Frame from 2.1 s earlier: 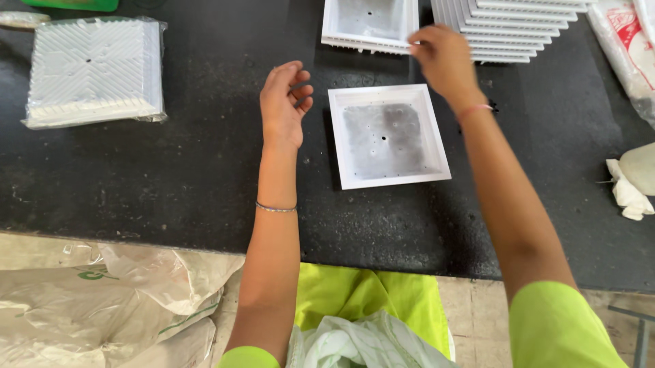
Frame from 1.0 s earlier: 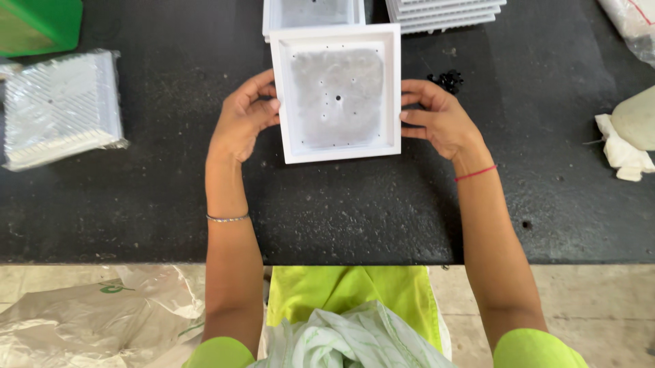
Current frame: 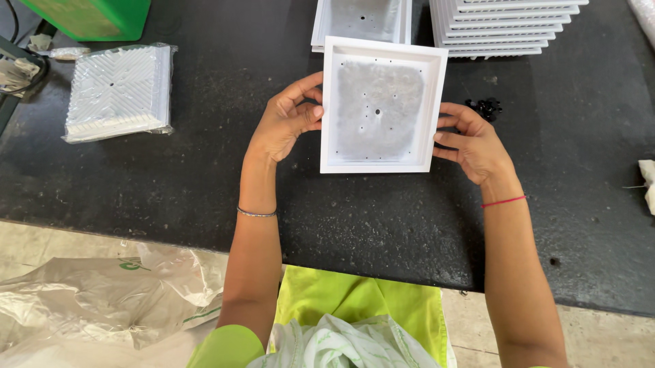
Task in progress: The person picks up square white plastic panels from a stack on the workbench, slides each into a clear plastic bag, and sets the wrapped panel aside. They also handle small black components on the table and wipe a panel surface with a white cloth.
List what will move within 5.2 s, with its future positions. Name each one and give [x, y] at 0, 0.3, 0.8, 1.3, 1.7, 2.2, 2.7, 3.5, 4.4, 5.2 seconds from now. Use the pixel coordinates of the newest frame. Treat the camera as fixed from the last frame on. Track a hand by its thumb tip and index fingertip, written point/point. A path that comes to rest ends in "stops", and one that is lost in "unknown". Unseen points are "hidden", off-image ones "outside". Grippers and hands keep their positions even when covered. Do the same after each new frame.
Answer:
square white plastic panel: [380, 107] [378, 109] [381, 103] [381, 103] [377, 104] [380, 107] [377, 110] [395, 113] [356, 142] [357, 147]
left hand: [327, 111]/[326, 76] [321, 108]/[322, 78] [320, 108]/[318, 76] [317, 107]/[317, 76] [318, 108]/[317, 77] [320, 112]/[320, 78] [317, 109]/[314, 71] [316, 98]/[319, 92] [310, 124]/[313, 129] [307, 123]/[311, 123]
right hand: [438, 135]/[436, 110] [439, 137]/[433, 110] [442, 132]/[440, 104] [443, 133]/[441, 103] [441, 135]/[441, 106] [441, 134]/[441, 107] [440, 136]/[433, 110] [460, 117]/[459, 104] [422, 133]/[415, 130] [492, 124]/[499, 121]

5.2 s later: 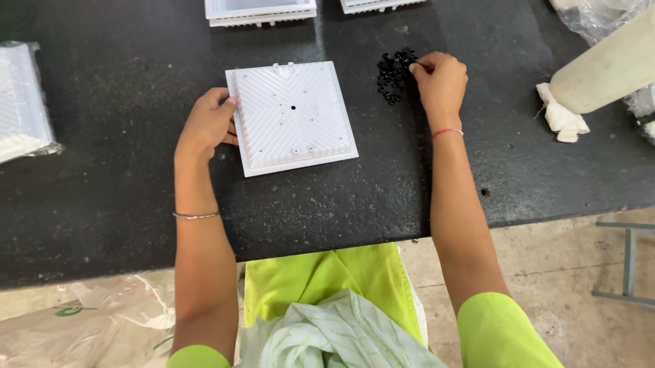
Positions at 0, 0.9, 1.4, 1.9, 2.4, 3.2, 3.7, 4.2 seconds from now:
square white plastic panel: [293, 114] [314, 101] [315, 101] [316, 101] [312, 104] [309, 105] [319, 91] [285, 36]
small black plug: hidden [291, 93] [265, 106] [265, 109] [272, 111] [276, 111] [285, 111] [215, 89]
left hand: [233, 98]/[238, 98] [232, 88]/[232, 97] [225, 90]/[226, 98] [222, 91]/[222, 98] [219, 95]/[220, 102] [221, 95]/[220, 105] [229, 106]/[219, 80] [151, 79]/[109, 39]
right hand: [415, 66]/[421, 63] [298, 96]/[292, 86] [273, 109]/[264, 100] [273, 100]/[262, 86] [274, 112]/[255, 80] [278, 114]/[244, 62] [347, 88]/[340, 84] [292, 85]/[288, 70]

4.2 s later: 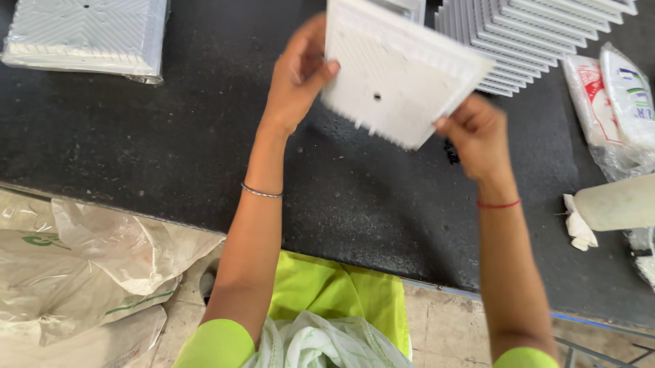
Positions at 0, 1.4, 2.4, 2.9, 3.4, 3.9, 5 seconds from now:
square white plastic panel: [394, 74] [377, 10] [403, 22] stops
square white plastic panel: [88, 27] [88, 27] [96, 38] [200, 84] [375, 149] [429, 186] [647, 207]
clear plastic bag: [88, 33] [88, 33] [105, 41] [198, 83] [376, 150] [423, 184] [632, 209]
left hand: [336, 69]/[324, 26] [309, 41]/[302, 23] [173, 59]/[164, 69] [224, 71]/[240, 79] [409, 152]/[417, 155] [310, 122]/[288, 114] [410, 110]/[415, 80]
right hand: [435, 120]/[437, 107] [370, 35]/[366, 28] [439, 129]/[436, 129] [448, 147]/[444, 143] [452, 154]/[447, 150] [438, 148]/[436, 142] [442, 106]/[436, 76]

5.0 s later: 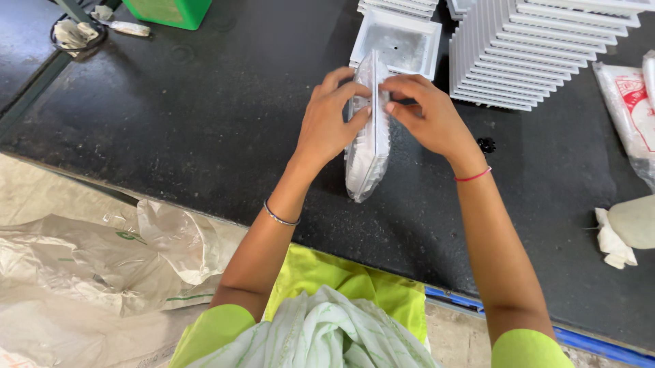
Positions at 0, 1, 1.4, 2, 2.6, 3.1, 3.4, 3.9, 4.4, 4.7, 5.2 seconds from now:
square white plastic panel: [362, 128] [375, 129] [364, 139] [348, 140] [358, 142] [353, 143] [362, 145] [342, 144] [348, 153] [371, 154] [388, 156]
square white plastic panel: [381, 128] [415, 132] [405, 140] [383, 126] [386, 139] [379, 142] [385, 152] hidden hidden hidden hidden
clear plastic bag: [368, 133] [390, 136] [382, 143] [380, 131] [391, 125] [382, 129] [378, 133] [352, 143] [366, 154] [374, 156] [301, 147]
left hand: [367, 112]/[367, 89] [382, 110]/[395, 103] [385, 116]/[381, 110] [355, 123]/[355, 122] [366, 105]/[368, 101] [351, 73]/[346, 75] [369, 52]/[363, 57] [406, 115]/[401, 118] [431, 155]/[430, 142] [307, 139]/[299, 143] [251, 128]/[242, 129]
right hand: [386, 107]/[380, 85] [405, 124]/[399, 109] [394, 122]/[398, 120] [432, 81]/[430, 77] [443, 81]/[438, 76] [430, 95]/[424, 97] [372, 98]/[354, 92] [394, 118]/[400, 114] [414, 153]/[407, 145] [423, 157]/[422, 151] [439, 159]/[436, 154]

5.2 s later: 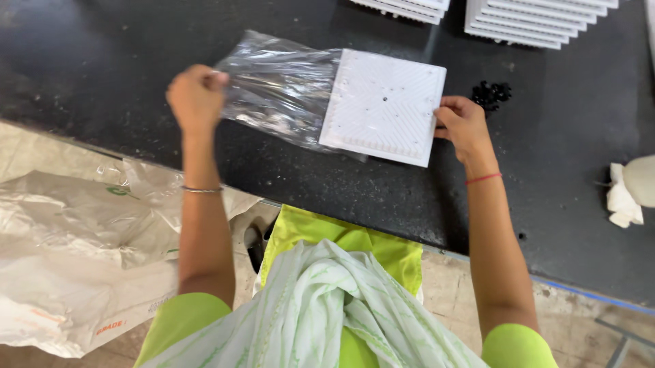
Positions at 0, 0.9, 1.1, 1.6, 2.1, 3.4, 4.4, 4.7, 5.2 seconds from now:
clear plastic bag: [287, 95] [234, 81] stops
left hand: [225, 75]/[215, 76] [341, 32]/[333, 33] [337, 36]/[329, 39] [325, 39]/[320, 37] [321, 45]/[314, 43] [318, 48]/[311, 47] [319, 54]/[309, 49] [319, 52]/[309, 48] [318, 56]/[312, 64]
right hand: [439, 110]/[435, 104] [471, 95]/[469, 90] [520, 90]/[522, 84] [466, 90]/[465, 81] [463, 98]/[460, 89] [370, 87]/[364, 74] [372, 85]/[365, 30] [375, 87]/[364, 36] [369, 82]/[371, 20]

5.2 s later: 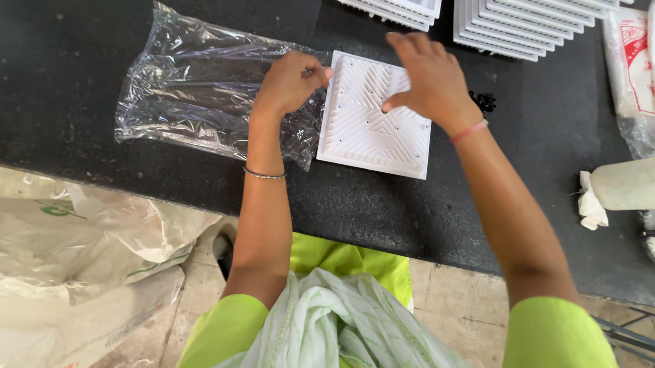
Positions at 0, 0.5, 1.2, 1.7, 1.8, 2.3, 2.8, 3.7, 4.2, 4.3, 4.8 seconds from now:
square white plastic panel: [378, 114] [400, 122] [431, 115] outside outside outside outside outside stops
small black plug: [384, 110] [405, 118] [430, 112] hidden hidden hidden hidden hidden hidden hidden hidden
left hand: [331, 73]/[322, 80] [339, 79]/[336, 73] [316, 47]/[314, 45] [306, 43]/[305, 40] [302, 39]/[301, 37] [300, 37]/[297, 34] [300, 43]/[298, 40] [332, 55]/[332, 52] [339, 62]/[339, 57] [337, 60]/[337, 57] [334, 59]/[334, 56]
right hand: [387, 104]/[395, 39] [465, 138]/[447, 135] [477, 139]/[468, 124] outside outside outside outside [475, 98]/[474, 90] stops

